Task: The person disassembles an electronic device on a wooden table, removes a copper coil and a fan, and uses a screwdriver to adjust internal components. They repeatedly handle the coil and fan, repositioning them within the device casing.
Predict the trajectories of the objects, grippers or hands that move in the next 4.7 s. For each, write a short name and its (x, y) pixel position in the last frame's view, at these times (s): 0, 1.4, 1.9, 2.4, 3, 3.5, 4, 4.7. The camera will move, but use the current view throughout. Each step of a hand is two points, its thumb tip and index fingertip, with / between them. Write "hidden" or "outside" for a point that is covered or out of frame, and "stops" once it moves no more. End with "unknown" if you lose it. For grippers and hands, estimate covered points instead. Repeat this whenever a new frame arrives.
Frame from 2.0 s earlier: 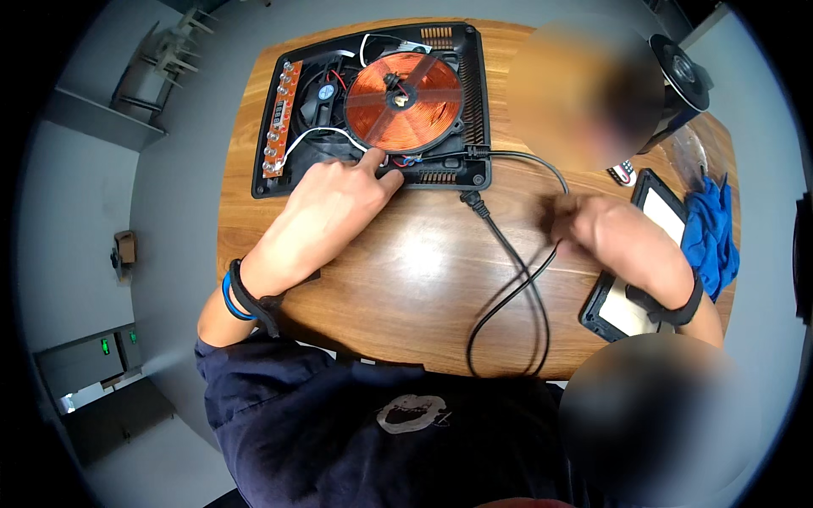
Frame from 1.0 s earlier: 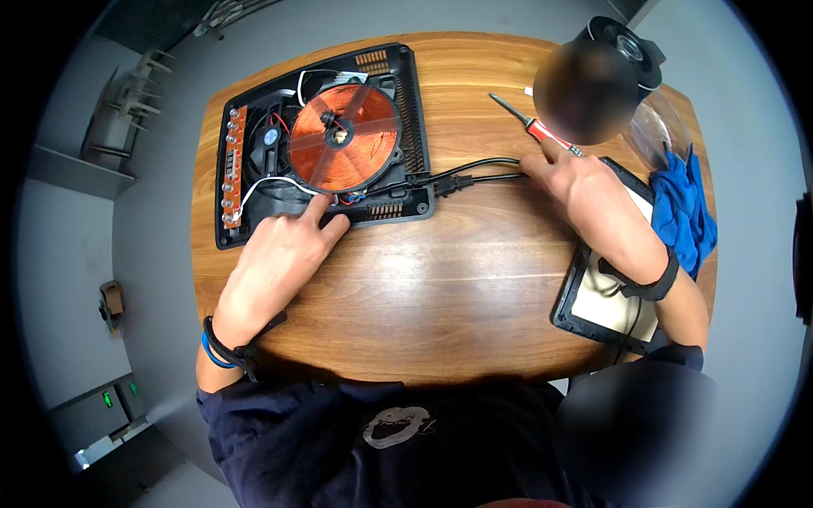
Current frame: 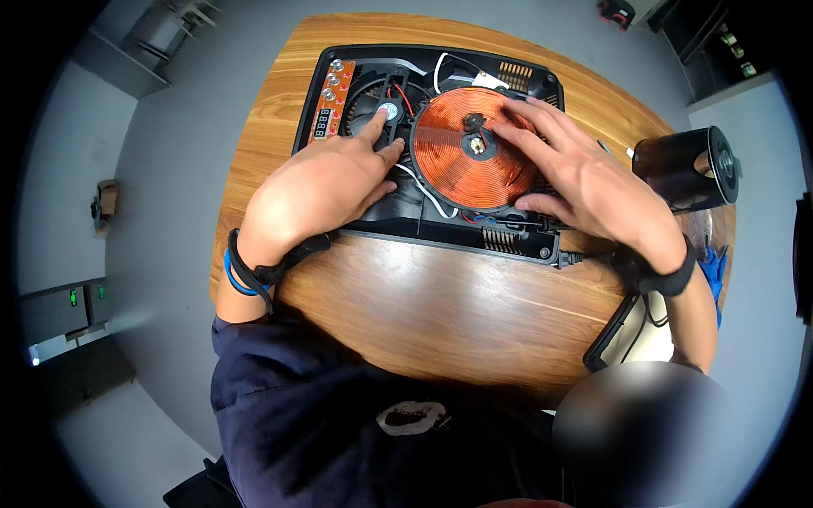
round copper induction coil: (476, 147) (499, 149) (545, 155) (532, 137) (556, 180) (559, 182) (555, 185) (549, 180)
left hand: (387, 184)/(390, 145) (395, 192)/(403, 151) (395, 189)/(400, 151) (392, 193)/(399, 150) (400, 178)/(442, 153) (401, 183)/(430, 158) (398, 167)/(423, 115) (400, 92)/(413, 56)
right hand: (524, 189)/(503, 125) (533, 222)/(458, 120) (574, 234)/(511, 125) (549, 211)/(502, 108) (581, 255)/(526, 150) (580, 261)/(527, 155) (570, 260)/(531, 157) (558, 249)/(529, 159)

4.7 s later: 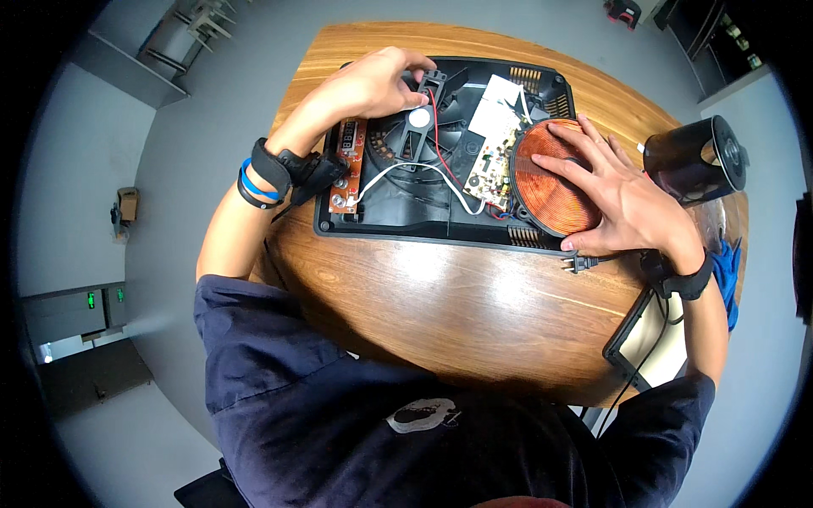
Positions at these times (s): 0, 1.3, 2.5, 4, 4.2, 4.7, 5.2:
black cooling fan: (420, 118) (407, 128) (412, 128) (404, 130) stops
left hand: (420, 100)/(430, 65) (398, 84)/(400, 80) (399, 87)/(400, 79) (410, 193)/(392, 151) (403, 194)/(395, 151) (404, 198)/(393, 179) (406, 195)/(391, 179)
right hand: (575, 246)/(544, 159) (466, 168)/(452, 146) (483, 146)/(449, 124) (582, 231)/(561, 156) (585, 238)/(563, 159) (587, 246)/(560, 162) (585, 239)/(560, 160)

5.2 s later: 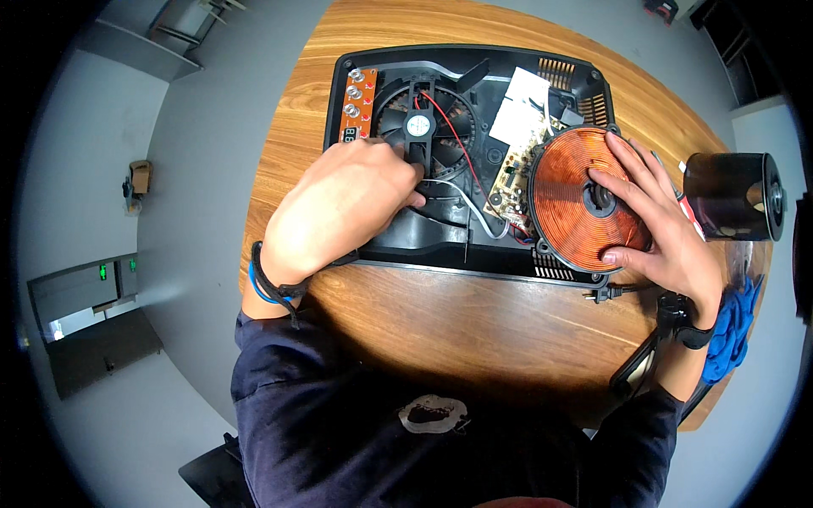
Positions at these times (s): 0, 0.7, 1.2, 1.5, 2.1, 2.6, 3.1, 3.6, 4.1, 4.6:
screwdriver with stars-and-stripes handle: (687, 211) (687, 211) (687, 211) (687, 211) (687, 211) (687, 211) (687, 211) (674, 222) (656, 172) (276, 228)
left hand: (418, 201)/(403, 180) (417, 182)/(415, 130) (415, 196)/(417, 149) (413, 195)/(414, 154) (406, 190)/(402, 160) (413, 193)/(415, 159) (411, 191)/(404, 167) (394, 197)/(403, 169) (398, 249)/(412, 193) (395, 255)/(411, 208)
right hand: (610, 263)/(596, 174) (608, 262)/(597, 174) (604, 262)/(597, 173) (603, 261)/(595, 174) (662, 246)/(667, 199) (656, 244)/(657, 204) (661, 221)/(665, 192) (677, 229)/(681, 200) (693, 190)/(690, 139) (533, 177)/(500, 137)

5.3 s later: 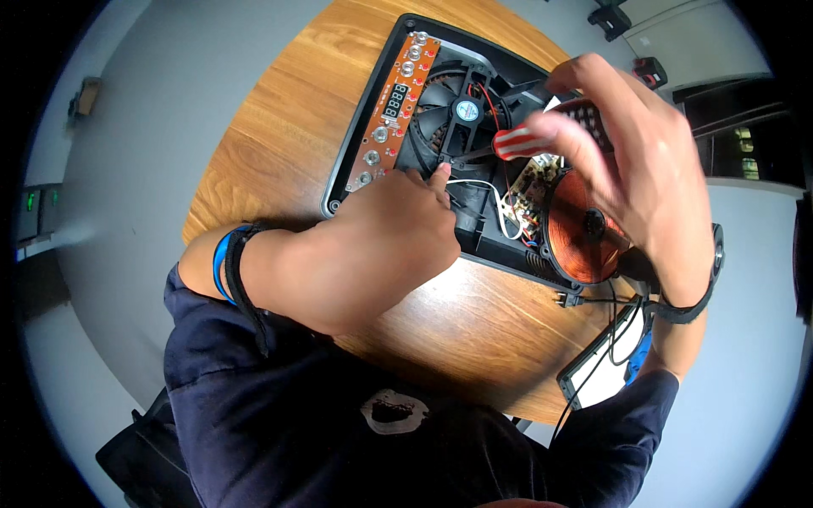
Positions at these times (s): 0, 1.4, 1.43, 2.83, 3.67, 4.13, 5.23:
screwdriver with stars-and-stripes handle: (518, 142) (538, 136) (542, 137) (582, 168) (627, 229) (618, 230) (629, 255)
left hand: (395, 238)/(418, 204) (398, 218)/(424, 189) (397, 217)/(423, 189) (426, 188)/(439, 167) (419, 152)/(428, 153) (424, 145)/(428, 143) (552, 294)/(570, 294)
right hand: (550, 141)/(567, 102) (551, 99)/(564, 84) (550, 105)/(560, 87) (613, 191)/(610, 161) (616, 252)/(617, 231) (597, 256)/(604, 237) (589, 297)/(601, 287)

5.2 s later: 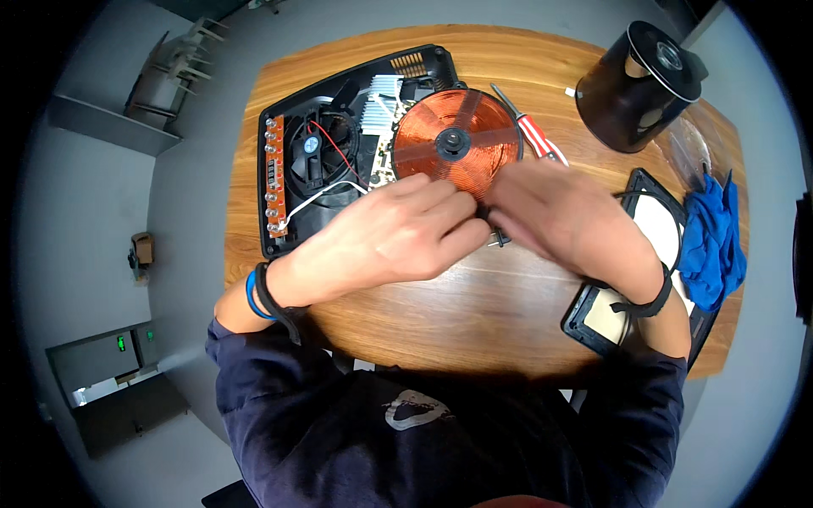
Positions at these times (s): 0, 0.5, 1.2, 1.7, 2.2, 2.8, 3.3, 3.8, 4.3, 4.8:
black cooling fan: (311, 145) (311, 145) (311, 145) (311, 145) (310, 145) (321, 143) (320, 139) (287, 133) (298, 140) (306, 134)
left hand: (438, 236)/(451, 226) (453, 237)/(455, 225) (345, 199)/(344, 153) (344, 199)/(343, 154) (317, 189)/(321, 129) (311, 184)/(333, 121) (315, 152)/(328, 115) (298, 137)/(299, 108) (311, 164)/(334, 154) (307, 175)/(335, 160)
right hand: (509, 217)/(509, 199) (497, 238)/(503, 221) (600, 193)/(601, 185) (602, 165)/(607, 161) (598, 175)/(599, 168) (559, 150)/(543, 115) (537, 138)/(491, 119) (510, 144)/(495, 113) stops

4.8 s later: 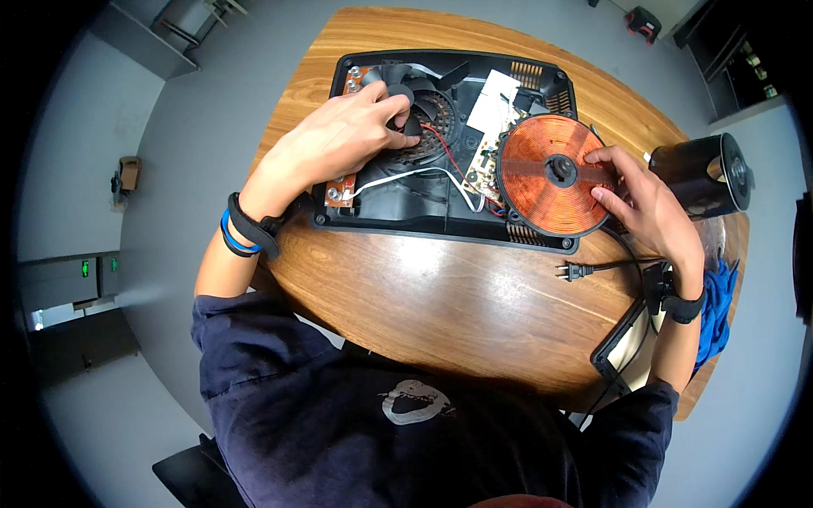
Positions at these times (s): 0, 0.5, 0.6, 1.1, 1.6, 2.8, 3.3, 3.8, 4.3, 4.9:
black cooling fan: (399, 99) (399, 101) (398, 102) (403, 102) (392, 95) (387, 99) (380, 89) (381, 91) (388, 97) (397, 105)
left hand: (379, 143)/(415, 137) (375, 136)/(389, 124) (378, 129)/(399, 107) (393, 140)/(412, 86) (379, 134)/(400, 74) (380, 144)/(392, 79) (377, 133)/(388, 67) (380, 136)/(386, 70) (379, 144)/(417, 56) (390, 153)/(420, 66)
right hand: (598, 192)/(593, 161) (597, 193)/(592, 161) (597, 193)/(593, 161) (599, 189)/(597, 157) (502, 199)/(480, 170) (548, 220)/(535, 182) (573, 197)/(574, 148) (573, 198)/(573, 150) (583, 209)/(580, 155) (535, 164)/(532, 104)

